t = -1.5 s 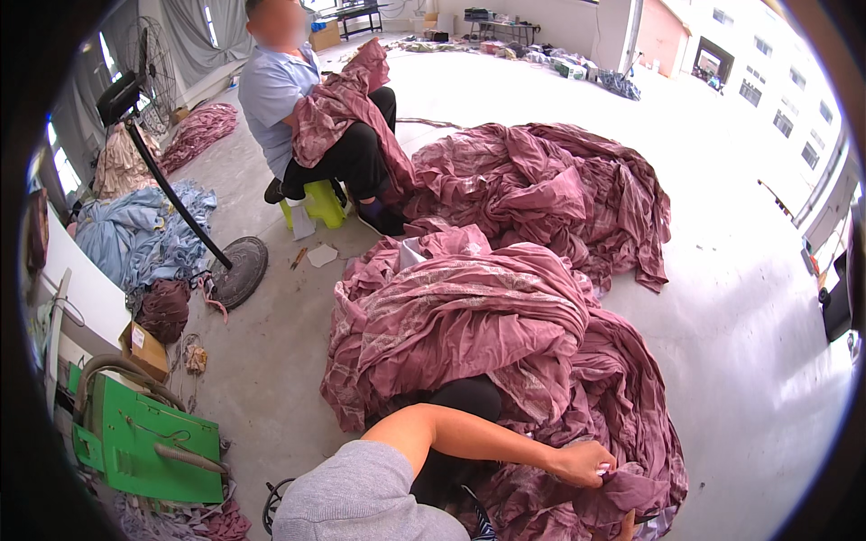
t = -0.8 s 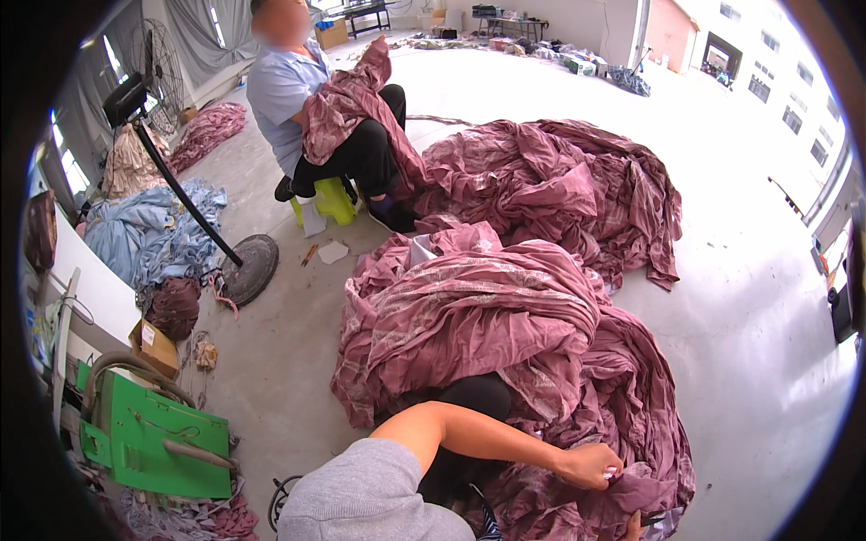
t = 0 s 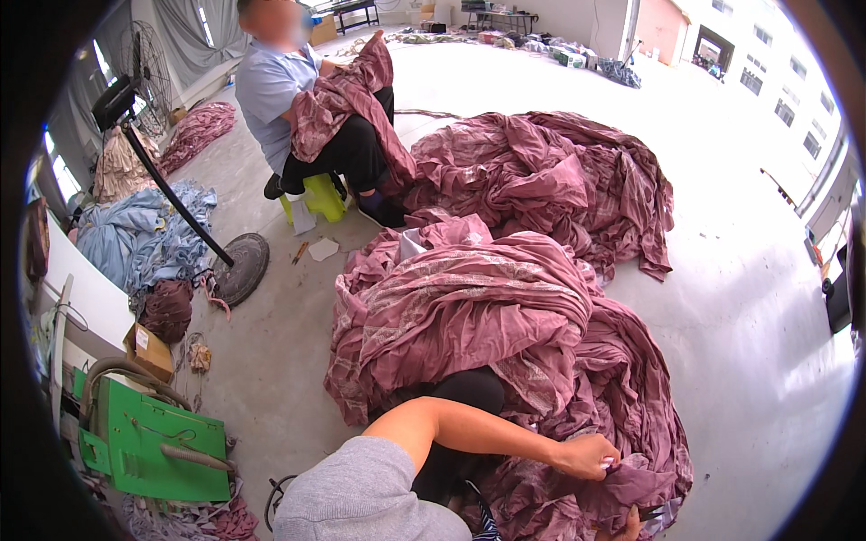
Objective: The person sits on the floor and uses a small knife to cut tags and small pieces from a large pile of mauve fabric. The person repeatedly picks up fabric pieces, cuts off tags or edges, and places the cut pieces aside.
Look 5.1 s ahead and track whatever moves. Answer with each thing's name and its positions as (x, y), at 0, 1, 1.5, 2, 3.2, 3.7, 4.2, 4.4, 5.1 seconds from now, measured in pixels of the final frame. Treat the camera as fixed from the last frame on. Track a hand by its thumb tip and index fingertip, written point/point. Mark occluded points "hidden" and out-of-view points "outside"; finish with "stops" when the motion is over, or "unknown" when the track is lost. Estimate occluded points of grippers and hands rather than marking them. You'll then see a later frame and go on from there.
mauve fabric piece: (629, 487) (630, 487) (629, 488) (630, 488) (625, 488) (601, 503) (595, 484) (604, 480) (609, 490)
small black thread snips: (647, 515) (649, 515) (649, 517) (647, 518) (645, 519) (631, 510) (633, 504) (629, 505) (619, 511)
small white tag: (606, 463) (606, 462) (606, 461) (607, 457) (610, 446) (604, 474) (607, 449) (612, 442) (606, 472)
left hand: (598, 473)/(608, 467) (597, 471)/(610, 465) (597, 468)/(611, 463) (601, 462)/(612, 461) (604, 449)/(613, 448) (614, 495)/(605, 492) (606, 461)/(608, 459) (611, 452)/(617, 450) (592, 475)/(603, 472)
right hand: (608, 518)/(625, 504) (611, 516)/(626, 505) (615, 517)/(628, 506) (618, 521)/(624, 511) (619, 521)/(618, 516) (605, 508)/(613, 497) (598, 500)/(624, 475) (630, 498)/(647, 481) (607, 497)/(615, 497)

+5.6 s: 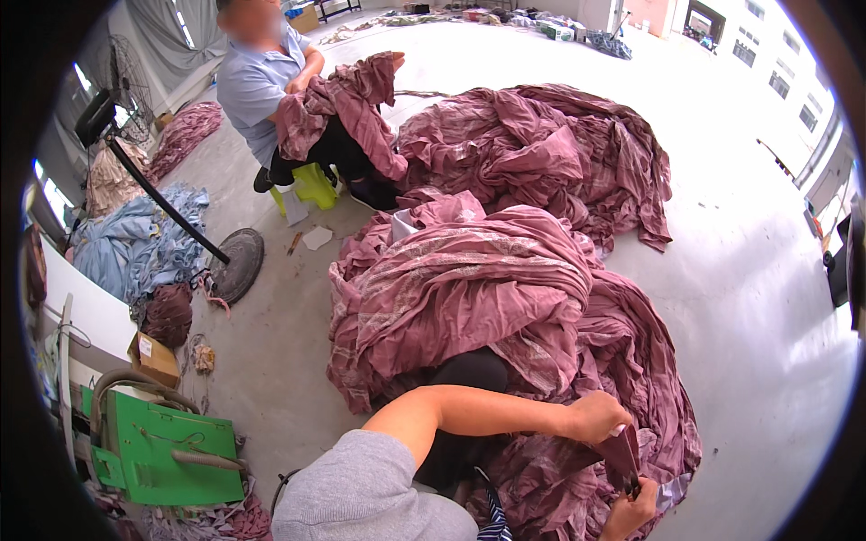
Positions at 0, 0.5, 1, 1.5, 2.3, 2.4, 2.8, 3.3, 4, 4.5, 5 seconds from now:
mauve fabric piece: (620, 457) (622, 468) (623, 459) (622, 454) (613, 453) (611, 456) (591, 462) (595, 461) (596, 438) stops
small black thread snips: (635, 490) (636, 496) (649, 511) (647, 516) (580, 500) (593, 502) (604, 479) (607, 467) (610, 449) stops
small white tag: (617, 430) (617, 435) (613, 400) (603, 390) (604, 389) hidden hidden hidden hidden hidden hidden
left hand: (614, 430)/(615, 426) (614, 455)/(611, 441) (613, 444)/(613, 432) (609, 426)/(611, 412) (619, 416)/(606, 410) (617, 423)/(603, 416) (596, 447)/(591, 432) (598, 431)/(592, 418) (614, 411)/(603, 402) stops
right hand: (632, 485)/(637, 478) (637, 496)/(643, 484) (642, 495)/(644, 502) (644, 495)/(646, 499) (590, 503)/(599, 494) (592, 495)/(612, 485) (604, 474)/(616, 462) (644, 471)/(646, 464) (604, 454)/(616, 450) stops

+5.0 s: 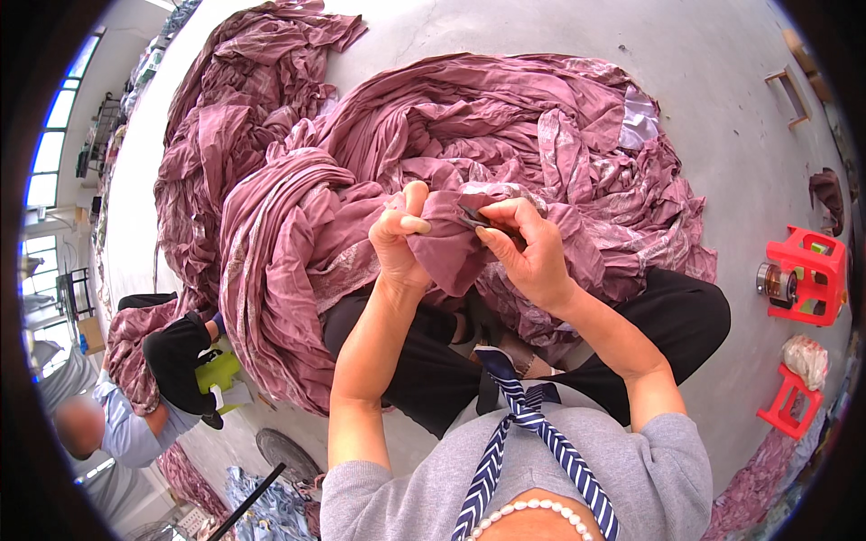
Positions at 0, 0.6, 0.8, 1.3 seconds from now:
small black thread snips: (480, 220) (469, 222) (476, 217) (504, 221)

